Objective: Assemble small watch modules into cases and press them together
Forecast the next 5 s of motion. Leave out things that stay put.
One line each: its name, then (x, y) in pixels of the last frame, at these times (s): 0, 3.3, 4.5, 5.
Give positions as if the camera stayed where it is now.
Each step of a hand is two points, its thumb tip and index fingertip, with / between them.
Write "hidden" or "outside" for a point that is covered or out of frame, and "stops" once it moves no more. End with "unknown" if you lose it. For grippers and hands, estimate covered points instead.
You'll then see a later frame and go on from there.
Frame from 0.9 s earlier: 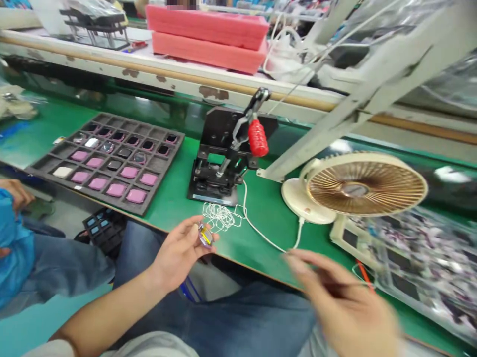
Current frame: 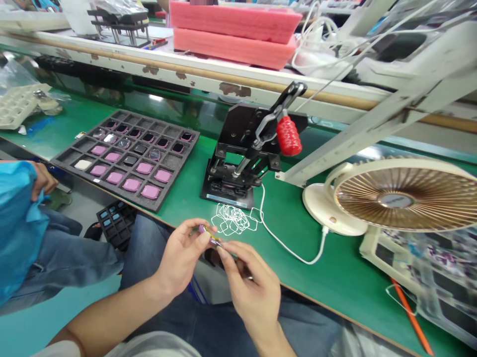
purple watch case with module: (211, 238) outside (205, 311) (200, 301)
purple watch back cover: hidden hidden (209, 308) (202, 298)
black tweezers: (237, 260) hidden outside outside
left hand: (209, 234)/(206, 224) outside/(265, 334) (206, 352)/(212, 287) (202, 338)/(208, 280)

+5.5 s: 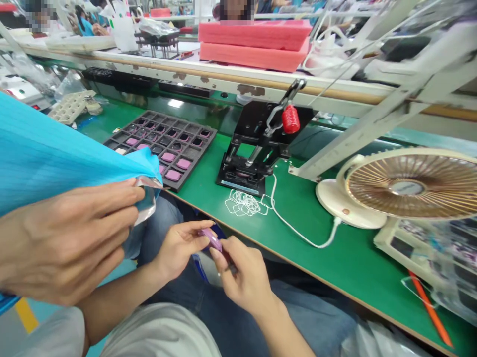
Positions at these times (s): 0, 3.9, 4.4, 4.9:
purple watch case with module: (212, 240) (226, 218) (221, 212) (216, 207)
purple watch back cover: (213, 238) (227, 217) (222, 211) (216, 206)
black tweezers: (231, 268) hidden hidden (246, 228)
left hand: (216, 240)/(217, 225) (225, 211)/(228, 211) unknown

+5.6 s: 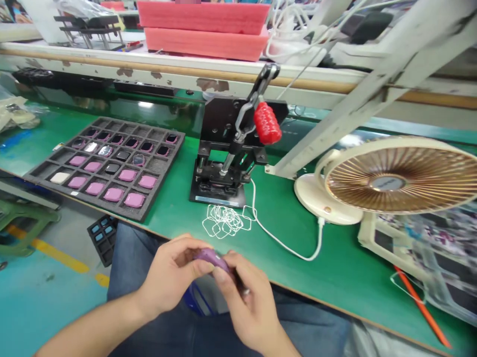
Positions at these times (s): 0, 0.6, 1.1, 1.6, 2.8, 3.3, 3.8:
purple watch case with module: (213, 261) (213, 254) (213, 204) (177, 212) hidden hidden (217, 181)
purple watch back cover: (214, 259) (214, 252) (213, 202) (177, 210) hidden hidden (217, 179)
black tweezers: (240, 283) (265, 266) (292, 151) hidden hidden (188, 162) outside
red-handled press lever: (267, 123) (267, 123) (277, 112) (260, 34) (260, 34) (260, 34) outside
closed purple watch case: hidden hidden hidden (215, 182) (155, 166) stops
left hand: (213, 270)/(211, 249) (209, 245)/(219, 242) (216, 204)/(220, 204) (180, 213)/(184, 205) (226, 195)/(224, 180) unknown
right hand: (216, 270)/(217, 280) (249, 246)/(240, 271) (272, 95)/(269, 73) (220, 191)/(216, 181) (158, 175)/(163, 171) (180, 142)/(181, 146) (266, 1)/outside

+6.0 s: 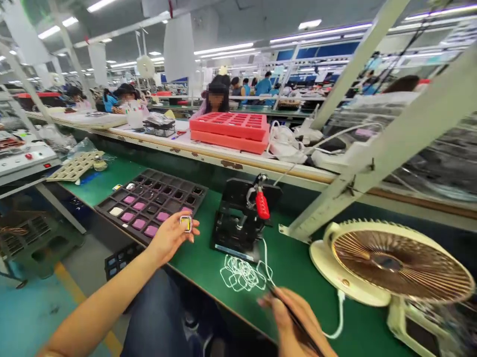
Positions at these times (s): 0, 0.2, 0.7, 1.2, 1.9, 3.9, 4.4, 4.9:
black tweezers: (294, 319) (252, 298) (254, 304) (261, 327) (278, 302) hidden hidden hidden
open watch case with module: (186, 224) (216, 256) (224, 262) (227, 263) (214, 256) hidden (230, 278) (215, 248)
left hand: (191, 221)/(193, 216) (220, 252)/(221, 243) (231, 264)/(234, 254) (231, 267)/(236, 255) (222, 254)/(219, 247) unknown
right hand: (262, 298)/(261, 287) (232, 278)/(228, 267) (233, 283)/(230, 273) (234, 287)/(229, 276) (261, 285)/(261, 277) unknown

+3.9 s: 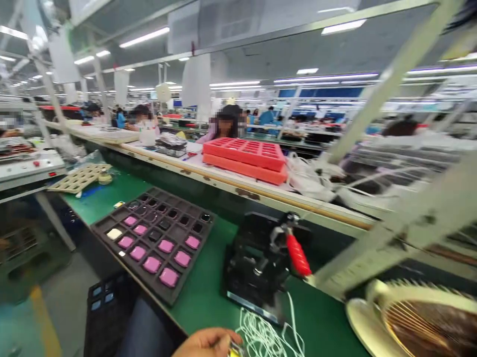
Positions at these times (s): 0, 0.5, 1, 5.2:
open watch case with module: hidden (247, 353) (228, 303) hidden

